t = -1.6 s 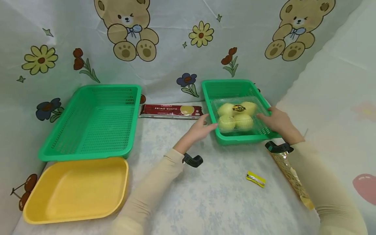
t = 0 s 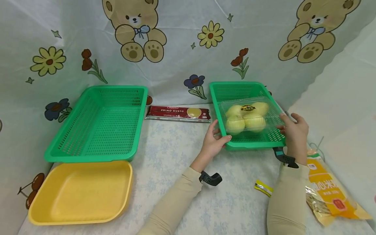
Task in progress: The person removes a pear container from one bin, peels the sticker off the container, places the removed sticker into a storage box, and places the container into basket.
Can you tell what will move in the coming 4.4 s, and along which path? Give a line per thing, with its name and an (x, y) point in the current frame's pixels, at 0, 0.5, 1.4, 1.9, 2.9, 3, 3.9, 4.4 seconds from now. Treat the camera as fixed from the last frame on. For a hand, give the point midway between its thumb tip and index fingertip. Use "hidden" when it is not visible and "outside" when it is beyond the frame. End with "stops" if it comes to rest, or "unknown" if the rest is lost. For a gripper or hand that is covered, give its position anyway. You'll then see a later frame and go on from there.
clear plastic container of pears: (249, 116) (250, 117) (250, 117) (250, 116) (251, 115) (251, 116) (259, 99) (232, 101)
round black and gold sticker: (248, 108) (248, 109) (247, 111) (246, 111) (247, 111) (246, 111) (259, 91) (231, 94)
left hand: (227, 127) (227, 127) (227, 129) (227, 129) (229, 130) (229, 130) (226, 127) (205, 122)
right hand: (291, 113) (290, 113) (287, 114) (283, 113) (282, 111) (282, 111) (291, 107) (265, 102)

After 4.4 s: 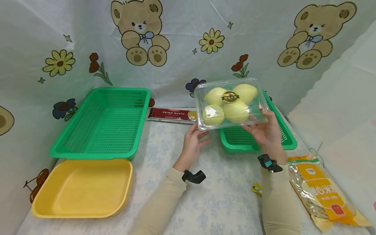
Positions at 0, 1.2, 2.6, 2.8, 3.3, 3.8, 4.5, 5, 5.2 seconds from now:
clear plastic container of pears: (231, 104) (176, 136) (181, 142) stops
round black and gold sticker: (230, 97) (175, 129) (182, 135) (182, 135) (181, 136) (182, 135) (182, 135) (180, 133) (175, 134)
left hand: (205, 124) (151, 147) (182, 124) (182, 129) (179, 130) (181, 129) (181, 129) (181, 127) (175, 127)
right hand: (263, 106) (206, 134) (210, 147) stops

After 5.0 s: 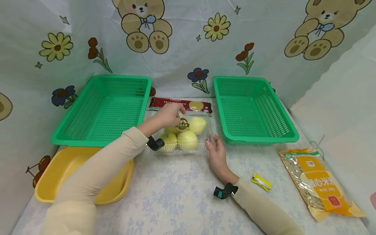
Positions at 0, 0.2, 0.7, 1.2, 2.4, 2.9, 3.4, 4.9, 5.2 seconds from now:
round black and gold sticker: (182, 125) (177, 125) (117, 134) (77, 171) (88, 179) stops
left hand: (183, 118) (177, 118) (117, 128) (74, 167) (87, 174) (84, 171) (87, 161) (166, 137) (166, 138)

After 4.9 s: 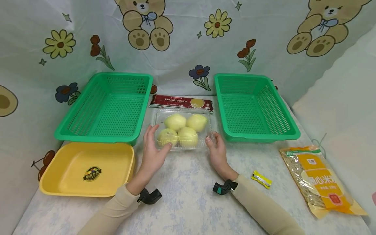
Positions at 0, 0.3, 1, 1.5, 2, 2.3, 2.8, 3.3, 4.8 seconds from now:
clear plastic container of pears: (183, 130) (183, 130) (184, 130) (184, 128) (170, 100) (139, 82) (105, 90) (109, 107) (112, 108)
left hand: (166, 134) (166, 135) (159, 135) (161, 132) (140, 102) (109, 82) (75, 87) (80, 102) (75, 104)

